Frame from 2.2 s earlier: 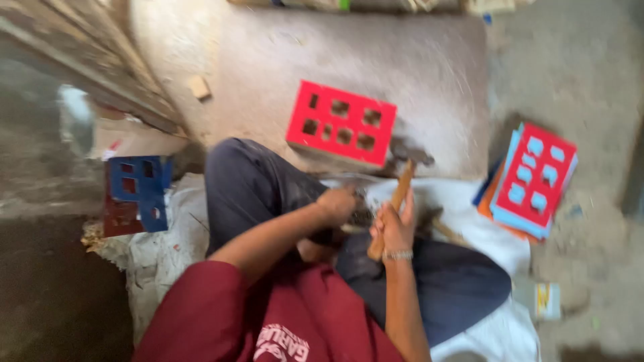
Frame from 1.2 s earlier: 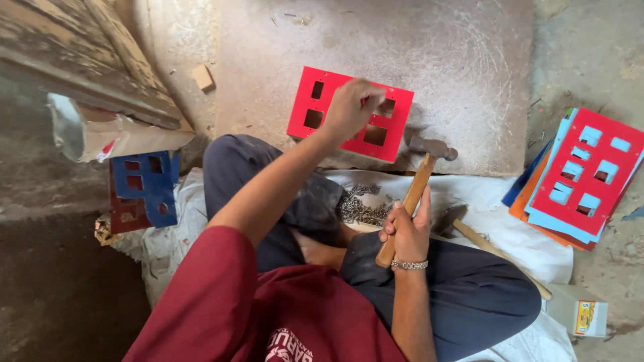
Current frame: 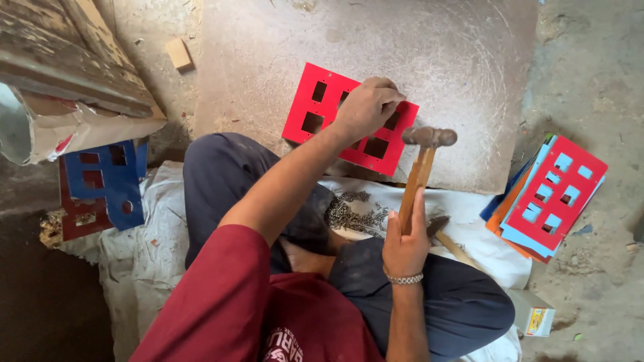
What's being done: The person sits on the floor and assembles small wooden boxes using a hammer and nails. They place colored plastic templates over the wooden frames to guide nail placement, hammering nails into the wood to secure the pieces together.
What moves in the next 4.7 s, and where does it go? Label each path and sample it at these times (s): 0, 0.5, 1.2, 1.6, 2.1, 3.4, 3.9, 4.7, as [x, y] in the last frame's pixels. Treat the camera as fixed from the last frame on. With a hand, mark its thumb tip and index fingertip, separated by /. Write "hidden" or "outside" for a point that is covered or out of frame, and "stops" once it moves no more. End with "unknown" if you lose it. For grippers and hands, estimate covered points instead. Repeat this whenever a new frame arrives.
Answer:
ball-peen hammer with wooden handle: [420, 173] [418, 137] [433, 133] [462, 149] [414, 130] [419, 201] [420, 209] [433, 204]
wooden box with red cut-out top: [349, 120] [347, 120] [347, 120] [346, 123] [341, 120] [345, 136] [345, 136] [352, 131]
left hand: [393, 102]/[400, 98] [393, 104]/[391, 78] [392, 103]/[389, 69] [383, 98]/[385, 75] [381, 98]/[381, 77] [360, 229]/[360, 224] [324, 134]/[337, 127] [336, 86]/[343, 80]
right hand: [392, 209]/[421, 187] [397, 179]/[421, 152] [407, 179]/[435, 151] [417, 173]/[442, 160] [395, 182]/[415, 153] [407, 215]/[427, 199] [410, 221]/[428, 201] [398, 230]/[433, 206]

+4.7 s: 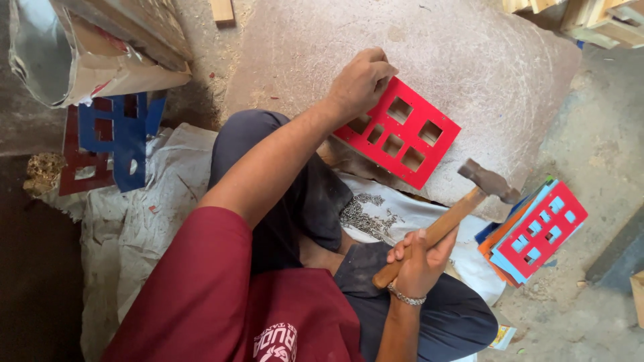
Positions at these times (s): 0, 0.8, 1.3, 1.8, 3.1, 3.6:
ball-peen hammer with wooden handle: [455, 214] [415, 128] [413, 109] [431, 106] [444, 116] [427, 196]
wooden box with red cut-out top: [396, 129] [393, 125] [394, 125] [393, 124] [379, 121] [387, 130]
left hand: [385, 79]/[392, 75] [382, 79]/[390, 55] [380, 75]/[379, 37] [372, 72]/[375, 30] [351, 67]/[342, 71] [351, 74]/[348, 72]
right hand: [417, 233]/[452, 216] [390, 166]/[422, 135] [391, 155]/[419, 122] [403, 154]/[434, 126] [402, 169]/[437, 148] [399, 222]/[433, 202]

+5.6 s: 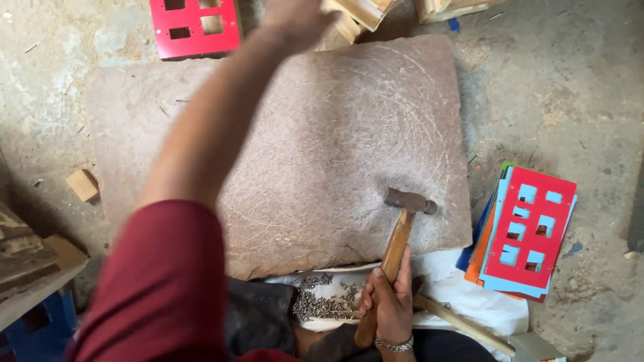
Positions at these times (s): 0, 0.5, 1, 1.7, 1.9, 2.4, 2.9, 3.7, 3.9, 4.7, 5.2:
ball-peen hammer with wooden handle: [396, 246] [399, 252] [388, 281] [391, 305] outside outside [306, 348] [360, 339] [402, 307] [459, 313] [414, 316]
open wooden box frame: [347, 15] [294, 48] [286, 235] [277, 220] [273, 222] [289, 227] [332, 183] [309, 190] [280, 207] [277, 232] [277, 232]
red plastic cut-out template: [530, 227] [530, 227] [530, 227] [530, 227] [530, 227] [530, 227] [530, 227] [530, 227] [530, 227] [537, 247] [444, 272]
left hand: [328, 19]/[319, 7] [326, 90]/[331, 80] [295, 215]/[285, 188] [266, 227]/[274, 207] [267, 225]/[274, 208] [271, 243]/[251, 192] [274, 205]/[262, 194] [264, 207]/[265, 201] [234, 213]/[214, 216] [507, 306]/[505, 292] outside/[443, 340]
right hand: [380, 271]/[409, 245] [378, 271]/[406, 243] [369, 283]/[394, 252] [378, 321]/[408, 283] outside outside/[406, 339] outside/[350, 334] [340, 341]/[378, 303] [372, 307]/[404, 278] [399, 313]/[420, 282] [367, 281]/[393, 263]

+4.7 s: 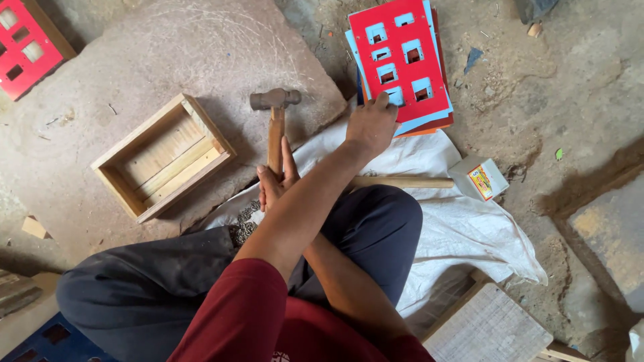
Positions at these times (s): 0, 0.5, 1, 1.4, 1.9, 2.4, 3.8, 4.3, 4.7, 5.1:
ball-peen hammer with wooden handle: [276, 136] [259, 157] [244, 177] [228, 160] stops
open wooden box frame: [163, 158] [163, 158] [163, 158] [163, 158] [173, 157] [166, 151] [177, 149] [183, 149] stops
red plastic cut-out template: [399, 60] [270, 105] [183, 158] [195, 143] [197, 138] [189, 134] [184, 140] [185, 142] [182, 142] [180, 146]
left hand: [398, 128]/[391, 118] [291, 180]/[276, 165] [180, 193]/[169, 184] [104, 152]/[98, 142] [115, 178]/[118, 176] [95, 152]/[87, 138] [102, 187]/[106, 183] [107, 189]/[112, 183] [115, 184]/[119, 185] [123, 188]/[125, 189]
right hand: [261, 170]/[288, 142] [269, 171]/[289, 147] [241, 202]/[254, 168] [217, 188]/[207, 149] [219, 167]/[203, 135] [209, 175]/[196, 155] [215, 174]/[221, 138] [216, 175]/[223, 142] [210, 175]/[223, 138] [200, 181]/[207, 158]

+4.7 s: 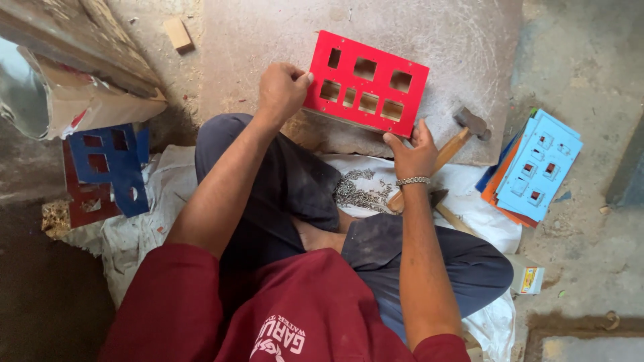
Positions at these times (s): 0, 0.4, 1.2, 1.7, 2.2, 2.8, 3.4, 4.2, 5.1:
ball-peen hammer with wooden handle: [448, 151] [448, 151] [441, 160] [450, 149] [467, 147] [475, 131] [455, 100] [446, 77] [447, 80]
open wooden box frame: [363, 89] [364, 91] [348, 86] [348, 86] [348, 86] [356, 85] [357, 87] stops
red plastic cut-out template: [365, 83] [366, 86] [353, 80] [353, 80] [353, 80] [361, 80] stops
left hand: [310, 77]/[307, 78] [310, 84]/[307, 85] [347, 198]/[348, 195] [359, 188]/[359, 187] [399, 63]/[406, 58] [414, 51]/[419, 48] [408, 56]/[416, 43] [409, 59]/[405, 30] [406, 61]/[400, 31]
right hand: [385, 135]/[418, 116] [381, 135]/[399, 122] [400, 180]/[439, 173] [411, 172]/[433, 164] [422, 168]/[427, 158] [443, 155]/[439, 145] [420, 153]/[453, 129] [417, 137]/[445, 109] [419, 137]/[448, 109]

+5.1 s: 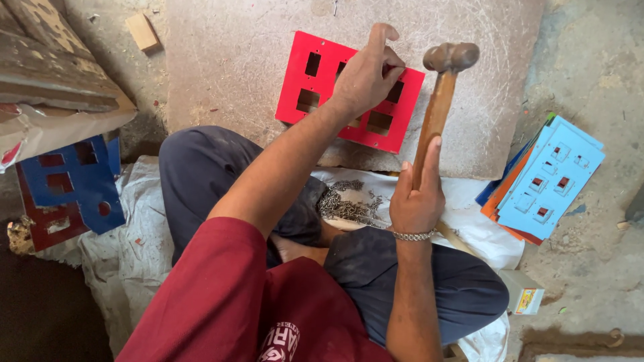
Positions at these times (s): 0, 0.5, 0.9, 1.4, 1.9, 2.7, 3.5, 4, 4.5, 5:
ball-peen hammer with wooden handle: [437, 111] [526, 114] [410, 110] [476, 108] [432, 165] [427, 183] [438, 171] [443, 165] [440, 168] [377, 105]
open wooden box frame: [349, 97] [350, 96] [348, 100] [353, 95] [352, 102] [359, 91] [359, 91] [359, 91] [367, 97] [369, 91]
red plastic cut-out template: [350, 92] [351, 91] [348, 95] [353, 90] [353, 98] [359, 86] [359, 86] [359, 86] [365, 92] [366, 86]
left hand: [397, 71]/[390, 38] [387, 65]/[390, 34] [385, 69]/[387, 43] [384, 70]/[385, 46] [385, 71]/[389, 44] [342, 211]/[345, 209] [349, 155]/[351, 154] [331, 34]/[335, 29] [335, 42]/[340, 40] [329, 42]/outside
right hand: [407, 164]/[440, 137] [461, 178]/[525, 168] [392, 169]/[416, 142] [411, 169]/[448, 149] [400, 202]/[438, 181] [407, 204]/[429, 184] [412, 194]/[438, 174] [415, 189]/[440, 169] [411, 195]/[447, 175] [360, 160]/[385, 125]

